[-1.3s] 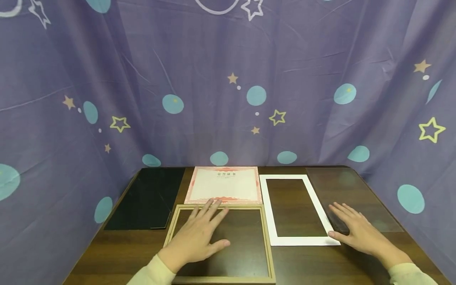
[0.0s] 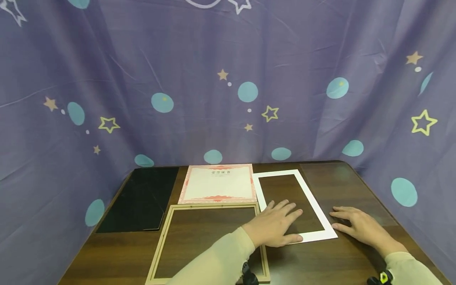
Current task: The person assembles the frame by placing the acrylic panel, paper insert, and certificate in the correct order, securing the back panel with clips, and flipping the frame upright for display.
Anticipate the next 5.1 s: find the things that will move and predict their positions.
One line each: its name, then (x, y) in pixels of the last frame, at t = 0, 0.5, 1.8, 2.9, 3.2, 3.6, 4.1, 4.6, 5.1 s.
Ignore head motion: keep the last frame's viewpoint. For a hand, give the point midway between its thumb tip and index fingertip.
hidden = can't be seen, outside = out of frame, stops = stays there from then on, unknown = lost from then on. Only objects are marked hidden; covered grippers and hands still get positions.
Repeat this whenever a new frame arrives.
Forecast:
left hand: (298, 224) (321, 239) (335, 237) (326, 235) (325, 234) (323, 233) (320, 232) (327, 236) (330, 240)
right hand: (326, 220) (331, 216) (337, 213) (326, 222) (325, 224) (324, 232) (325, 232) (341, 207) (350, 207)

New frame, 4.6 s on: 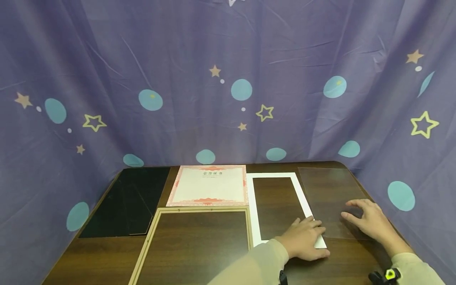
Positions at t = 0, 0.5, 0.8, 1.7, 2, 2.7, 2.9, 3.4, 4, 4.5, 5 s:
clear acrylic panel: (339, 199) (339, 199) (340, 200) (344, 200) (341, 201) (341, 196) (329, 191) (280, 196) (230, 219) (222, 217) (212, 182)
left hand: (322, 242) (324, 246) (324, 246) (322, 247) (323, 247) (323, 232) (306, 213) (221, 181) (169, 192) (175, 205) (158, 191)
right hand: (336, 211) (346, 211) (352, 208) (355, 205) (352, 205) (357, 189) (347, 184) (297, 188) (250, 205) (255, 200) (262, 189)

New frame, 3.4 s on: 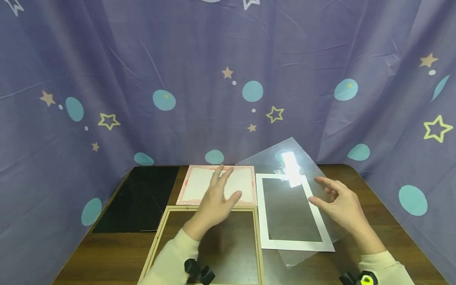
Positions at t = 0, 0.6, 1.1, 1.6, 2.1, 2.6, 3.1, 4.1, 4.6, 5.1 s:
clear acrylic panel: (291, 196) (241, 217) (233, 215) (224, 180) (225, 186) (204, 213) (203, 237) (209, 244) stops
left hand: (232, 180) (182, 190) (189, 203) (172, 189) (172, 185) (152, 206) (151, 225) (161, 249) (160, 258) (160, 258)
right hand: (307, 189) (261, 204) (266, 199) (273, 189) (267, 193) (244, 214) (242, 230) (246, 243) (248, 248) (248, 247)

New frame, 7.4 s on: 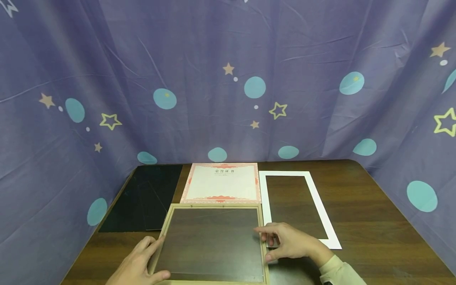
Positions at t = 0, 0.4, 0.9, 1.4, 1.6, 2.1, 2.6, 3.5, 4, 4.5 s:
clear acrylic panel: (212, 241) (213, 241) (213, 240) (213, 240) (213, 240) (213, 241) (213, 241) (213, 241) (216, 243) (227, 243)
wooden picture frame: (212, 241) (212, 241) (212, 241) (212, 241) (212, 241) (212, 241) (212, 241) (212, 241) (216, 243) (227, 244)
left hand: (162, 254) (164, 257) (165, 258) (166, 258) (166, 259) (167, 259) (168, 259) (169, 255) (170, 258) (182, 261)

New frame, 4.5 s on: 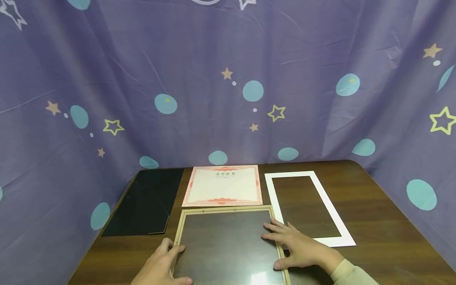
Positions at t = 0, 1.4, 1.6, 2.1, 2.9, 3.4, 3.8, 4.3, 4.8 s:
clear acrylic panel: (228, 245) (247, 243) stops
white paper mat insert: (304, 206) (304, 206) (304, 206) (304, 206) (304, 206) (321, 207) (321, 204) (321, 204) (307, 210)
wooden picture frame: (228, 245) (247, 243) stops
left hand: (184, 263) (212, 248) (213, 248) (213, 247) (211, 245) (219, 236) (241, 233) (255, 229) (266, 230)

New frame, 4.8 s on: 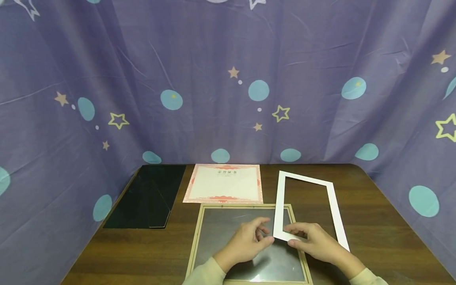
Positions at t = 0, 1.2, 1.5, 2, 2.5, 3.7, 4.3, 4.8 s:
white paper mat insert: (309, 210) (269, 198) (267, 197) (271, 188) (269, 189) (253, 195) (249, 200) (249, 202)
left hand: (267, 229) (236, 200) (230, 193) (233, 194) (225, 189) (199, 180) (192, 180) (199, 184)
right hand: (281, 236) (257, 228) (254, 231) (255, 228) (260, 222) (293, 192) (286, 203) (289, 205)

